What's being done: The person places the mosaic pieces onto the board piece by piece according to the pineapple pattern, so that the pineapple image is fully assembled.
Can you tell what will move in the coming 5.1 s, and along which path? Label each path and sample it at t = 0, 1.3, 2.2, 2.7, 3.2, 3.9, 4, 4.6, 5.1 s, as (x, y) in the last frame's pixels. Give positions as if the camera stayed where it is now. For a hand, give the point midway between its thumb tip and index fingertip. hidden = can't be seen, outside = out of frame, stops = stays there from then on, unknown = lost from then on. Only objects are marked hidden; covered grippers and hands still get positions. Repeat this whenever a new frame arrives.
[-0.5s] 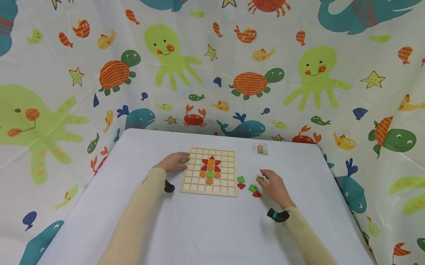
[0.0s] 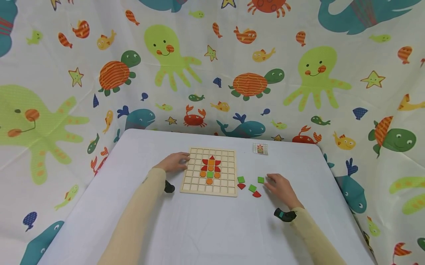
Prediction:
green square tile: (261, 180) (260, 181) (226, 175) (220, 181) stops
right hand: (263, 181) (256, 183) (222, 177) (215, 182) (215, 183) (212, 183) (212, 183) (226, 179) (241, 180)

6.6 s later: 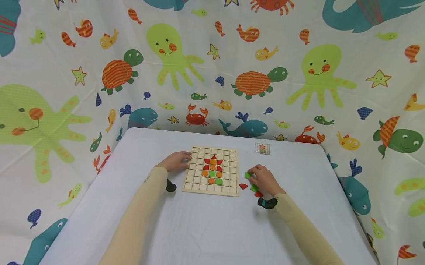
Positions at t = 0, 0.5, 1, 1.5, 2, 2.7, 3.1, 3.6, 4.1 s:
green square tile: (248, 175) (247, 173) (245, 172) (239, 168) (212, 173) (204, 180) stops
right hand: (245, 178) (245, 175) (243, 173) (236, 170) (210, 175) (200, 181) (200, 181) (226, 177) (253, 184)

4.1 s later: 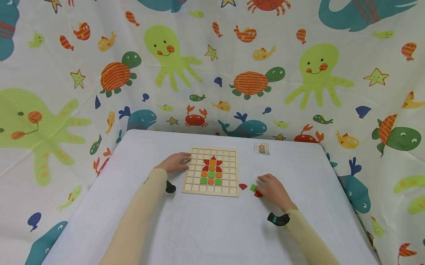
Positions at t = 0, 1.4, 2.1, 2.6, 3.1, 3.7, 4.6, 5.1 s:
green square tile: (254, 188) (254, 183) (245, 173) (232, 172) (216, 184) (210, 188) stops
right hand: (253, 184) (252, 185) (241, 176) (228, 174) (212, 186) (206, 190) (220, 186) (244, 185)

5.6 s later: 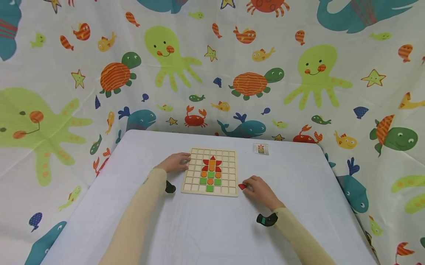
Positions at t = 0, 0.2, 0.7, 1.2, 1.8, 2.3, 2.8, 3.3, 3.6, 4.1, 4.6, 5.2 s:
red quarter-circle tile: (242, 186) (242, 186) (244, 180) (242, 181) (243, 182) (243, 183) (243, 182) (241, 179) (232, 178) (218, 184) stops
right hand: (240, 189) (238, 189) (241, 182) (239, 184) (239, 184) (238, 186) (239, 184) (236, 181) (227, 181) (212, 188) stops

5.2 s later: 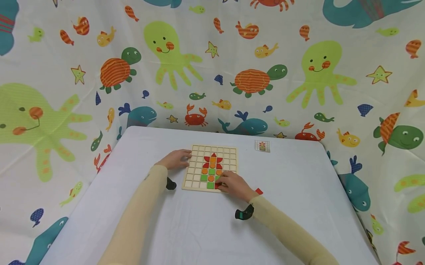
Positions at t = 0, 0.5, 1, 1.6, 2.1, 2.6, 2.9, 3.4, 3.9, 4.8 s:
red quarter-circle tile: (259, 191) (259, 191) (259, 191) (258, 192) (255, 190) (252, 189) (249, 187) (227, 181) (203, 184) (203, 183)
right hand: (213, 188) (233, 183) (259, 192) (254, 194) (250, 193) (248, 193) (244, 190) (223, 184) (199, 187) (198, 186)

